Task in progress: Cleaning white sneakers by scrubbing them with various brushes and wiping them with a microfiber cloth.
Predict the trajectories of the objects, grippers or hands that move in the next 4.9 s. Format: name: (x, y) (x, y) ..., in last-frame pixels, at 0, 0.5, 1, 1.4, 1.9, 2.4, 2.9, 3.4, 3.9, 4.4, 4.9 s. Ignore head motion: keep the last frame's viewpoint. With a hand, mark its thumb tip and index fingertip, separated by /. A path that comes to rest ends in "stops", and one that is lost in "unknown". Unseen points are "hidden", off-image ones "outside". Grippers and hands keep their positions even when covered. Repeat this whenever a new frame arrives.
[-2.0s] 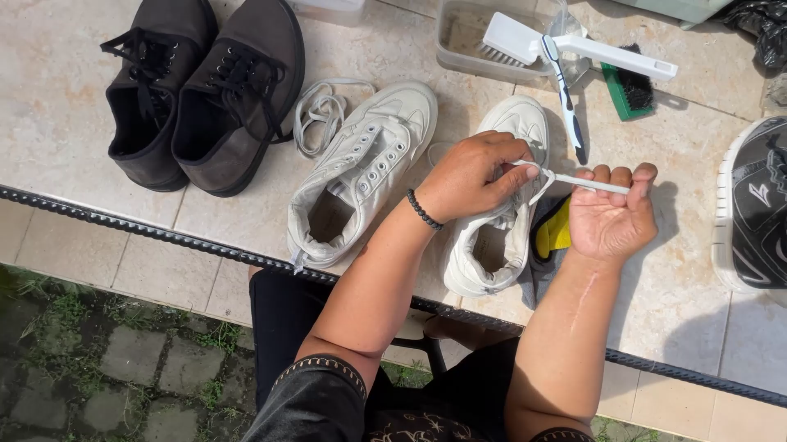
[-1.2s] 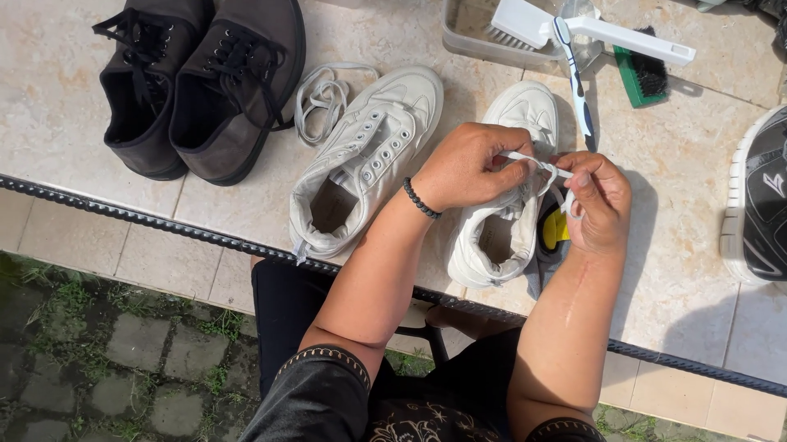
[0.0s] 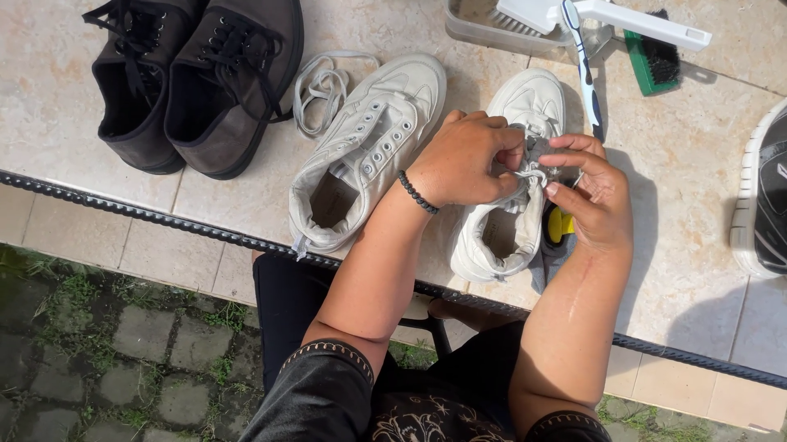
white shoelace: (535, 174) (533, 175) (535, 177) (534, 178) (535, 178) (555, 168) (556, 167) (557, 167) (560, 161) (549, 162) (548, 158)
left hand: (507, 181)/(510, 171) (513, 176)/(508, 177) (507, 170)/(495, 175) (504, 171)/(494, 176) (519, 159)/(506, 167) (545, 140)/(547, 160) (550, 167)/(558, 165) (558, 162)/(553, 151) (561, 151)/(553, 159) (558, 158)/(550, 159) (535, 170)/(540, 158)
right hand: (539, 187)/(545, 162) (544, 177)/(547, 173) (553, 183)/(554, 182) (555, 184)/(555, 185) (563, 174)/(565, 170) (597, 168)/(600, 164) (602, 170)/(607, 163) (600, 178)/(609, 164) (588, 157)/(601, 133) (553, 162)/(569, 157) (553, 155)/(559, 147)

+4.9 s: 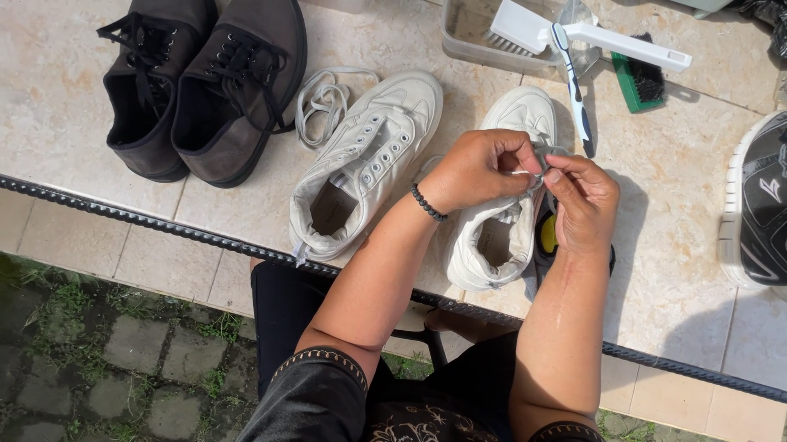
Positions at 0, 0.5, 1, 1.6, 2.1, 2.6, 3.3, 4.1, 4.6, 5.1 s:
white shoelace: (541, 172) (533, 183) (541, 181) (530, 180) (528, 178) (527, 177) (526, 180) stops
left hand: (529, 182)/(533, 172) (523, 173)/(530, 169) (534, 196)/(524, 177) (511, 169)/(512, 164) (502, 156)/(506, 150) (501, 149)/(505, 150) (487, 141)/(502, 144) (481, 158)/(490, 169) (484, 162)/(487, 174) (489, 155)/(473, 168)
right hand: (546, 169)/(551, 161) (545, 178)/(538, 183) (555, 182)/(545, 183) (551, 183)/(554, 175) (559, 182)/(559, 179) (562, 175)/(569, 173) (574, 178)/(578, 172) (596, 186)/(597, 173) (614, 191)/(617, 180) (613, 188)/(617, 173)

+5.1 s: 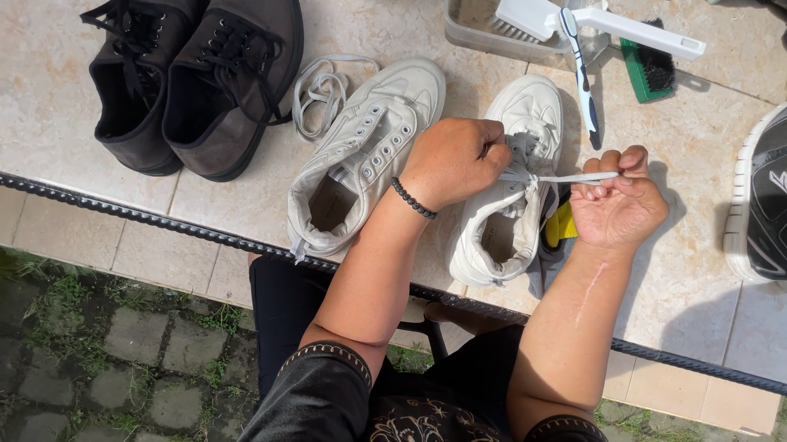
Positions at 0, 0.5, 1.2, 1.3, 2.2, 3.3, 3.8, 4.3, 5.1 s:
white shoelace: (532, 179) (535, 178) (538, 171) (546, 170) (582, 174) (488, 320) (521, 376) (540, 415) (549, 308)
left hand: (494, 150)/(477, 163) (487, 142)/(489, 150) (488, 144)/(480, 152) (491, 152)/(483, 157) (507, 158)/(492, 175) (506, 139)/(492, 153) (509, 132)/(498, 143) (528, 163)/(500, 154) (488, 141)/(466, 160)
right hand: (621, 184)/(625, 168) (601, 175)/(612, 166) (624, 183)/(635, 173) (618, 184)/(630, 171) (557, 186)/(558, 186) (584, 155)/(579, 174) (578, 142)/(571, 157) (564, 172)/(565, 172) (585, 164)/(588, 163)

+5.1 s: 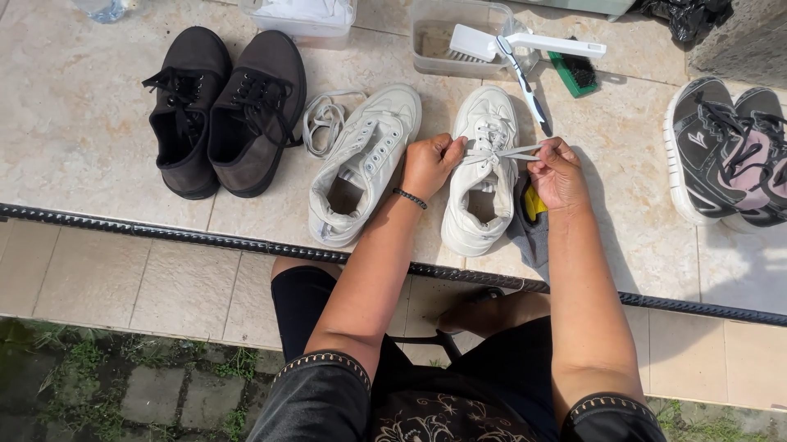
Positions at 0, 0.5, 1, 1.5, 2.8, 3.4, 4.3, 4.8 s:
white sneaker: (480, 172) (485, 174) (484, 174) (474, 181) (496, 181) (603, 186) (607, 167) (607, 167)
white shoelace: (494, 153) (503, 153) (614, 164) stops
gray and yellow microfiber cloth: (531, 223) (531, 223) (548, 225) (559, 157) (489, 196) (473, 214) (480, 210) (484, 188)
left hand: (462, 139)/(448, 158) (460, 134)/(452, 141) (471, 140)/(461, 127) (436, 154)/(466, 118) (450, 150)/(459, 149) (461, 162)/(468, 156) (484, 172)/(483, 155) (495, 169)/(492, 153)
right hand: (543, 147)/(546, 146) (584, 125)/(579, 119) (550, 182)/(553, 182) (557, 135)/(560, 125) (528, 204)/(532, 175) (633, 222)/(655, 196) (530, 173)/(537, 157) (353, 195)/(393, 134)

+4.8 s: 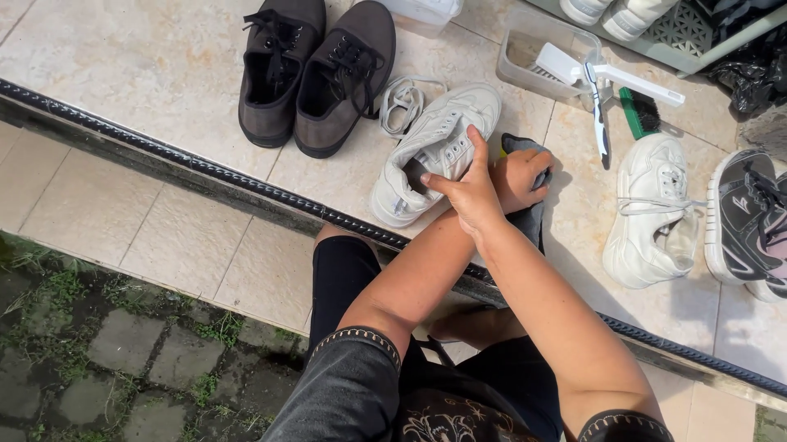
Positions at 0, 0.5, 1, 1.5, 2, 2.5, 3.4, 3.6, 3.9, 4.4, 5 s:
white sneaker: (435, 152) (479, 142) (568, 194) (555, 209) (582, 183) stops
white shoelace: (402, 104) (402, 104) (402, 104) (402, 104) (410, 104) (407, 110) (679, 219) (723, 196) (551, 191) (644, 180) (681, 176)
gray and yellow microfiber cloth: (528, 203) (513, 192) (495, 179) (517, 183) (508, 148) (519, 135) (490, 160) (492, 160) (484, 161) (487, 155) (501, 146)
left hand: (550, 185)/(552, 169) (545, 184)/(543, 156) (484, 120)/(503, 109) (516, 146)/(526, 125) (531, 124)/(541, 116) (514, 124)/(524, 133) (503, 99)/(518, 122) (500, 96)/(521, 120) (482, 127)/(497, 138) (521, 99)/(538, 105) (527, 108)/(538, 104)
right hand: (422, 176)/(472, 126) (498, 167)/(519, 121) (603, 232)/(617, 187) (590, 209)/(602, 170) (417, 128)/(417, 89) (428, 116)/(421, 113) outside (783, 177)/outside (606, 187)/(610, 174) (644, 181)/(653, 172) (695, 178)/(713, 168)

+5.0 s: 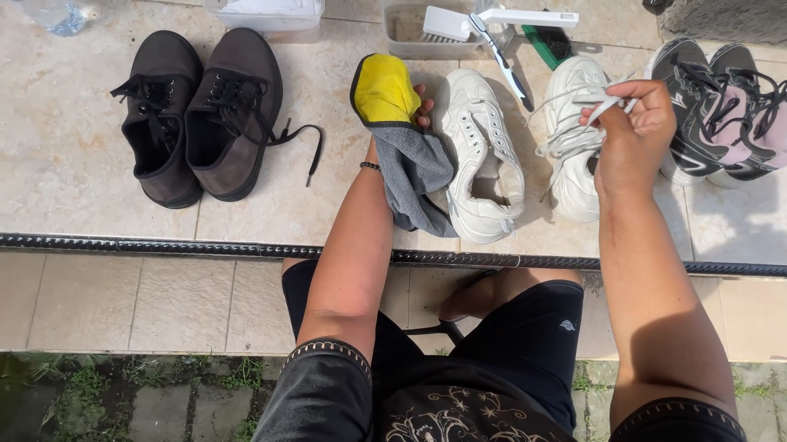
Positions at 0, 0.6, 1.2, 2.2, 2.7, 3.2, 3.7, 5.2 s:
white sneaker: (481, 156) (481, 156) (481, 156) (438, 147) (439, 146) (443, 149) stops
white shoelace: (578, 117) (505, 134) stops
gray and yellow microfiber cloth: (401, 142) (404, 143) (411, 171) (392, 183) stops
blue and white toothbrush: (502, 61) (502, 61) (502, 61) (502, 61) (500, 65) (457, 26) (413, 44) (389, 40)
white scrub brush with handle: (494, 21) (494, 21) (494, 21) (494, 21) (494, 21) (494, 21) (494, 21) outside
left hand: (423, 91)/(434, 82) (411, 101)/(413, 87) (406, 125)/(393, 113) (418, 79)/(405, 74) (423, 85)/(406, 74) (421, 80)/(410, 76) (400, 61)/(403, 47) (384, 58)/(385, 33)
right hand: (599, 110)/(609, 96) (517, 155)/(525, 124) (493, 172)/(508, 144) (491, 124)/(486, 126) (505, 98)/(519, 80) (475, 69)/(478, 55) (419, 78)/(420, 46) (513, 30)/(517, 12)

